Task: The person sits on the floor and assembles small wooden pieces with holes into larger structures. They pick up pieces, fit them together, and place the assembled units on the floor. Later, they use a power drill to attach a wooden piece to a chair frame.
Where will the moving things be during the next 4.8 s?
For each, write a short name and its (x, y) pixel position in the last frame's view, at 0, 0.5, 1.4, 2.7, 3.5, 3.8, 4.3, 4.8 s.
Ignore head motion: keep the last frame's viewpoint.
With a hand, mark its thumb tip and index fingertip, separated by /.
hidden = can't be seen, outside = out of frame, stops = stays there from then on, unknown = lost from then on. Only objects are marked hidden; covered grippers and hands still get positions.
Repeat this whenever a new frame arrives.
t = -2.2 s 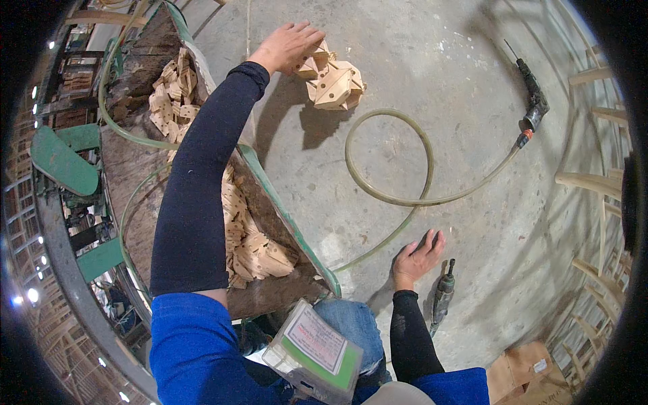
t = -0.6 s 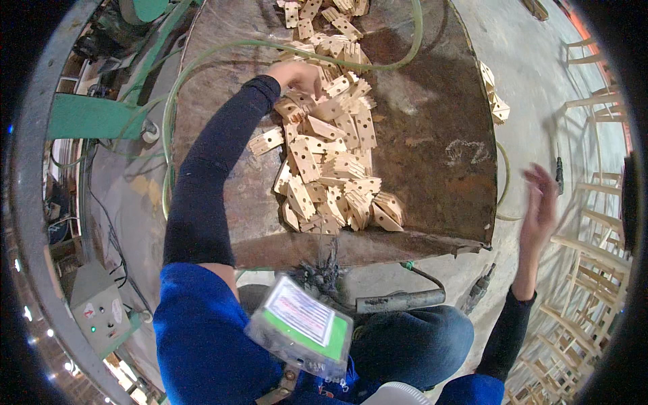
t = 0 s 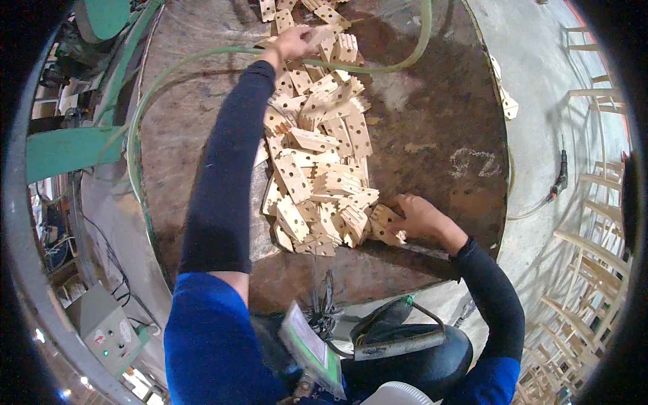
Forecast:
wooden corner block with holes: (387, 225) (410, 157) (427, 160) (473, 173) (489, 158) (494, 153) (517, 87) hidden
wooden corner block with holes: (322, 40) (352, 59) hidden hidden hidden hidden hidden hidden
wooden corner block with holes: hidden hidden (304, 33) (451, 146) (460, 130) (465, 126) (501, 70) hidden
left hand: (317, 47)/(318, 34) (335, 65)/(347, 58) (301, 40)/(301, 25) (454, 168)/(442, 131) (455, 130)/(443, 103) (473, 165)/(452, 129) (502, 87)/(489, 58) (489, 82)/(478, 63)
right hand: (390, 230)/(394, 205) (428, 151)/(408, 133) (435, 167)/(423, 155) (463, 171)/(451, 134) (474, 172)/(458, 129) (461, 159)/(469, 128) (448, 156)/(456, 135) (432, 161)/(430, 148)

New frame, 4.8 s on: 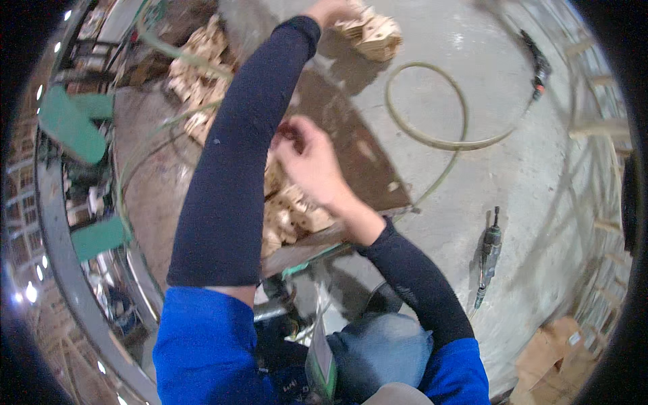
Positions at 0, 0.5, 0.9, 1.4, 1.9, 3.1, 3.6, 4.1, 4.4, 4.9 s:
wooden corner block with holes: hidden (252, 154) (266, 146) (264, 138) (233, 149) (218, 163) (229, 158) (306, 23) outside hidden
wooden corner block with holes: hidden hidden hidden (245, 95) (221, 99) (208, 148) (229, 148) (292, 26) outside hidden
left hand: (365, 21)/(350, 13) (210, 121)/(213, 114) (233, 107)/(229, 91) (242, 95)/(238, 79) (218, 110)/(215, 94) (211, 166)/(219, 132) (207, 144)/(232, 124) (304, 41)/(286, 23) (350, 1)/outside (359, 1)/outside
right hand: (279, 142)/(277, 131) (291, 145)/(295, 135) (277, 144)/(283, 127) (265, 142)/(277, 136) (254, 145)/(253, 124) (233, 166)/(241, 131) (251, 138)/(232, 131) (304, 90)/(309, 78) (321, 172)/(320, 156) (328, 169)/(328, 161)

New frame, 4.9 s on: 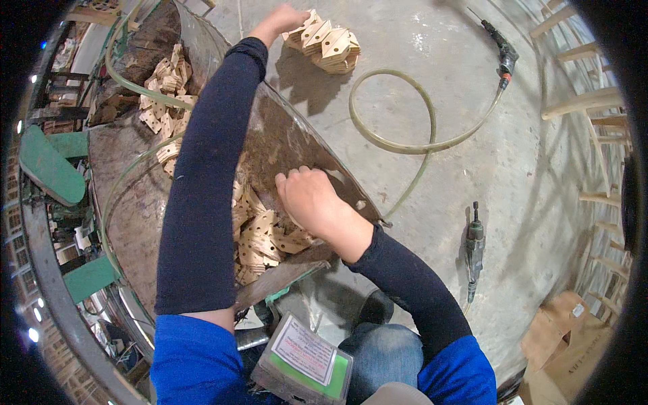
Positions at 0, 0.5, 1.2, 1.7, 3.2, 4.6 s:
stack of paired wooden corner blocks: (336, 50) (336, 50) (336, 50) (336, 50) (342, 69) outside
left hand: (304, 15)/(286, 7) (214, 32)/(214, 29) unknown
right hand: (291, 195)/(290, 186) (277, 207)/(285, 187) unknown

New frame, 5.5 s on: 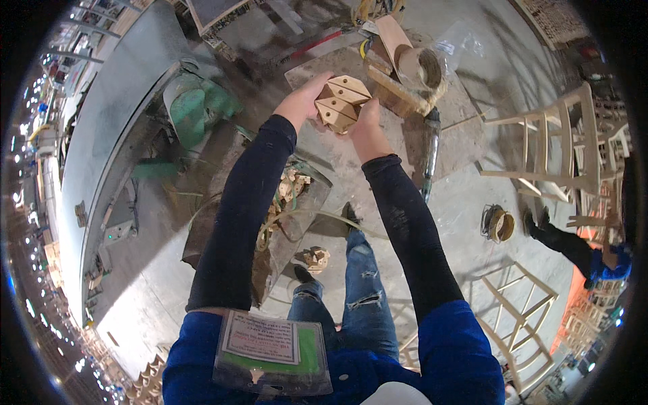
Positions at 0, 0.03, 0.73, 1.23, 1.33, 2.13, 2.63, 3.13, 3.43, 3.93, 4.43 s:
wooden corner block with holes: hidden hidden hidden hidden hidden (353, 87) (358, 84) (335, 54) (318, 59) (314, 42) (331, 67)
wooden corner block with holes: hidden hidden (350, 83) (350, 83) (350, 83) (350, 83) (353, 84) (352, 81) (332, 76) (320, 47) (336, 74)
left hand: (331, 74)/(342, 87) (329, 70)/(340, 83) (319, 69)/(321, 78) (342, 58)/(340, 46) (355, 71)/(352, 56) (349, 95)/(349, 79) (346, 91)/(345, 76) (326, 61)/(337, 46) (297, 73)/(326, 49) (312, 65)/(314, 36) (325, 83)/(330, 57)
right hand: (373, 96)/(350, 91) (371, 92)/(348, 87) (396, 123)/(384, 123) (385, 154)/(378, 149) (388, 147)/(382, 143) (372, 108)/(375, 102) (363, 101)/(366, 91) (365, 102)/(368, 89) (348, 95)/(352, 79) (342, 80)/(361, 55) (367, 139)/(369, 125)

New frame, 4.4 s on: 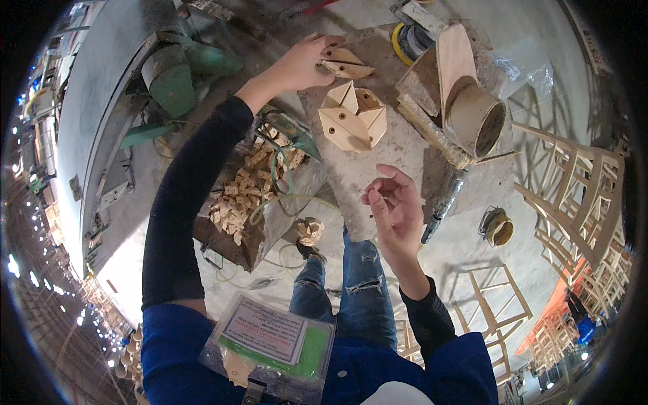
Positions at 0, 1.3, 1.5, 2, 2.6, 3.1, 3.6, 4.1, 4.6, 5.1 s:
stack of paired wooden corner blocks: (310, 231) (310, 231) (310, 231) (310, 233) (308, 234) (308, 235) (309, 234) (312, 232) (318, 265) (336, 310)
left hand: (332, 77)/(342, 41) (301, 234)/(295, 231) (306, 225)/(298, 223) (303, 225)/(299, 221) (300, 224)/(299, 220) (304, 228)/(304, 224) (307, 227)/(307, 220) (313, 226)/(313, 219) (321, 256)/(323, 246) (335, 286)/(341, 259)
right hand: (371, 195)/(379, 171) (325, 250)/(330, 246) (327, 240)/(333, 236) (325, 229)/(327, 225) (320, 230)/(326, 226) (321, 228)/(326, 225) (324, 226)/(323, 224) (327, 225)/(328, 223) (333, 258)/(336, 253) (364, 281)/(358, 260)

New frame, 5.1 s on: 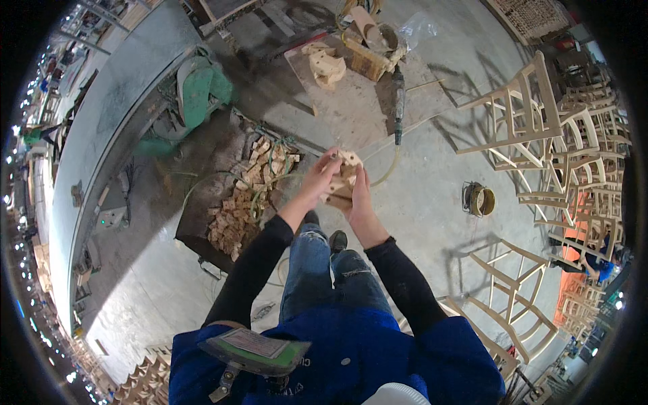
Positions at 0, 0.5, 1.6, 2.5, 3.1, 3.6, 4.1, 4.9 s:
stack of paired wooden corner blocks: (343, 178) (369, 110) (364, 99) (364, 100) (364, 100) (364, 100) (364, 100) hidden
pair of wooden corner blocks: hidden hidden (386, 96) (352, 129) (352, 131) (356, 125) (356, 125) hidden
pair of wooden corner blocks: hidden hidden hidden (365, 78) (342, 97) (340, 101) (334, 102) hidden
left hand: (337, 161)/(337, 150) (369, 87)/(371, 90) (353, 101)/(352, 95) (362, 92)/(362, 71) (344, 112)/(336, 91) (341, 118)/(334, 94) (322, 153)/(330, 134) (346, 312)/(349, 312)
right hand: (360, 167)/(351, 162) (384, 97)/(367, 101) (379, 109)/(396, 96) (354, 145)/(361, 126) (356, 149)/(365, 129) (364, 155)/(382, 137) (335, 274)/(340, 274) (307, 335)/(310, 329)

